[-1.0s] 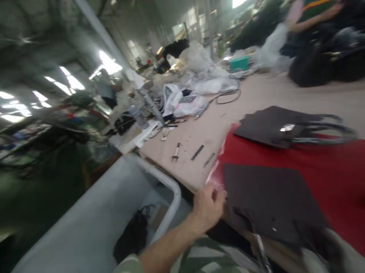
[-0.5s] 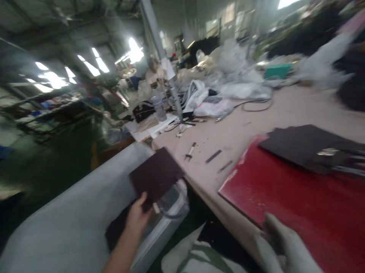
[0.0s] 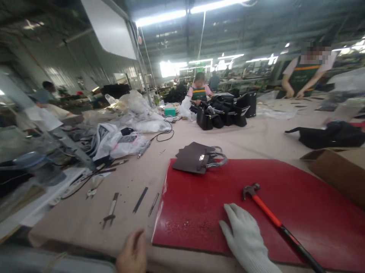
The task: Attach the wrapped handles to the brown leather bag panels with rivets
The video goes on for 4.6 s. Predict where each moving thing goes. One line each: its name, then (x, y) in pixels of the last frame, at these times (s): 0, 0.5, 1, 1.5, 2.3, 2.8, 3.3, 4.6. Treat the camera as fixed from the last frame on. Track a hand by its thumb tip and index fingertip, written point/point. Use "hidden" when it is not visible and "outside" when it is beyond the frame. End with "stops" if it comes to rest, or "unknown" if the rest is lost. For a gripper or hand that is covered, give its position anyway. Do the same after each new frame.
brown leather bag panel with wrapped handle and clasp: (190, 159) (191, 161) (200, 193) (202, 204) stops
silver two-pronged metal punch: (112, 209) (112, 209) (112, 209) (112, 209) (112, 209) (113, 203) (115, 202) (159, 217)
left hand: (150, 223)/(150, 219) (214, 170)/(216, 167) (192, 239)/(203, 235) outside/(214, 270) (140, 200)/(136, 200) (117, 202)/(107, 204) (118, 203)/(115, 205) (167, 222)/(168, 217)
right hand: (228, 218)/(227, 206) (229, 219)/(230, 207) (240, 215)/(242, 205) (214, 229)/(210, 212) (209, 230)/(205, 212) (210, 234)/(205, 214) stops

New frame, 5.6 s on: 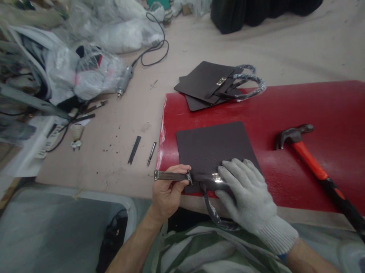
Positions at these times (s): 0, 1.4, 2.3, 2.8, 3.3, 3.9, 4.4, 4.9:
brown leather bag panel with wrapped handle and clasp: (216, 154) (216, 154) (216, 154) (225, 172) (233, 173) (226, 180) (229, 181) hidden
silver two-pronged metal punch: (172, 176) (179, 179) (183, 179) (188, 192) (182, 190) (180, 198) (182, 198) (181, 192)
left hand: (186, 179)/(188, 173) (190, 180)/(192, 177) (192, 182)/(194, 179) (196, 195)/(199, 192) (192, 192)/(192, 188) (192, 203)/(195, 199) (194, 205)/(197, 200) (194, 199)/(195, 194)
right hand: (221, 188)/(220, 170) (221, 188)/(221, 170) (256, 208)/(261, 188) (226, 223)/(211, 223) (209, 213)/(210, 212) (216, 227)/(208, 203) (216, 226)/(208, 200) unknown

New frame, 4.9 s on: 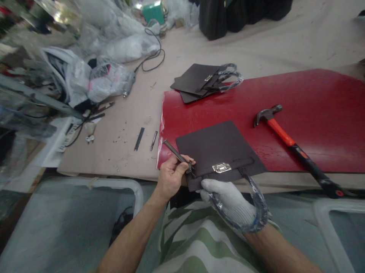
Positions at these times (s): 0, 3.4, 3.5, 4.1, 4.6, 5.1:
brown leather bag panel with wrapped handle and clasp: hidden (213, 142) (213, 142) (209, 140) (215, 139) (206, 146)
silver two-pronged metal punch: (177, 155) (196, 153) (195, 150) (192, 158) (188, 144) (216, 136)
claw hammer with orange and black handle: (291, 144) (276, 175) (299, 169) (298, 154) stops
left hand: (187, 162)/(189, 161) (194, 159)/(197, 156) (194, 158)/(197, 155) (193, 159)/(196, 156) (199, 147)/(199, 145) (228, 142)/(227, 142)

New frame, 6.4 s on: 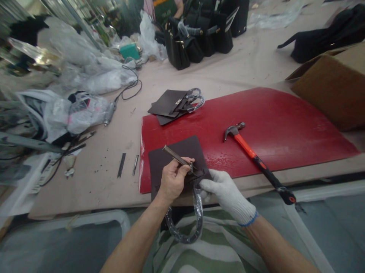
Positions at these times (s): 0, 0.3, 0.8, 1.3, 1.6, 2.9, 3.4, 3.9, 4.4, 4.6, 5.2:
brown leather bag panel with wrapped handle and clasp: (178, 167) (177, 168) (175, 165) (173, 162) (173, 162) (173, 162) (173, 162) (172, 163) (172, 163) (171, 163) (168, 166)
silver two-pronged metal punch: (179, 159) (180, 160) (184, 157) (193, 164) (195, 164) (199, 164) (197, 162) (131, 150) (104, 178) stops
claw hammer with orange and black handle: (254, 157) (254, 157) (254, 157) (254, 157) (259, 160) hidden (240, 155) (233, 158) stops
left hand: (189, 165)/(191, 163) (191, 167)/(192, 165) (191, 166)/(195, 163) (194, 170)/(197, 165) (195, 170)/(198, 168) (196, 171)/(199, 170) (196, 170)/(198, 169) (143, 154)/(145, 159) (134, 177)/(133, 172) (161, 185)/(164, 181) (152, 191)/(160, 185)
right hand: (200, 184)/(201, 184) (202, 182)/(200, 184) (199, 181)/(198, 181) (220, 174)/(221, 176) (264, 161)/(263, 161) unknown

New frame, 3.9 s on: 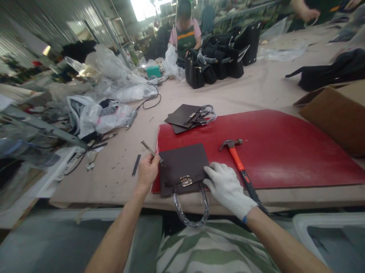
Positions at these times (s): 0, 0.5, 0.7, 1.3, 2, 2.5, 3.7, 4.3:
brown leather bag panel with wrapped handle and clasp: (184, 168) (184, 168) (183, 167) (182, 168) (188, 166) (188, 166) hidden (194, 174)
silver two-pronged metal punch: (151, 151) (121, 174) stops
flat black forked punch: (136, 165) (136, 165) (136, 165) (136, 165) (136, 165) (137, 163) (180, 173) (181, 173)
left hand: (160, 156)/(160, 161) (148, 176)/(147, 171) (172, 186)/(175, 184) (164, 191)/(172, 186) (142, 165)/(143, 164) (139, 170)/(136, 170) (187, 177)/(183, 173) (188, 175)/(184, 173)
right hand: (208, 179)/(206, 171) (207, 177)/(199, 174) (207, 179)/(200, 176) (210, 182)/(199, 180) (205, 182)/(202, 167) (205, 185)/(203, 168) unknown

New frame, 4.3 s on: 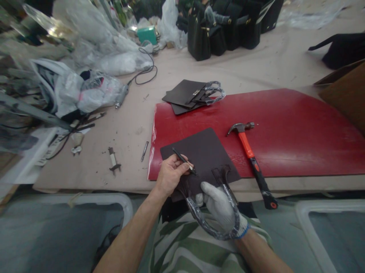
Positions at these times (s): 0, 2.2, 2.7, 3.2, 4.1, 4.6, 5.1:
brown leather bag panel with wrapped handle and clasp: (198, 162) (199, 159) (196, 155) (193, 151) stops
flat black forked punch: (184, 160) (185, 166) (181, 149) (182, 149) (195, 163) stops
claw hammer with orange and black handle: (251, 157) (251, 157) (251, 157) (251, 157) (264, 163) (300, 177) hidden
left hand: (192, 163)/(186, 160) (192, 171)/(191, 167) (188, 157)/(189, 155) (189, 158)/(190, 155) (192, 165)/(195, 162) stops
right hand: (200, 181)/(197, 195) (197, 180)/(192, 181) unknown

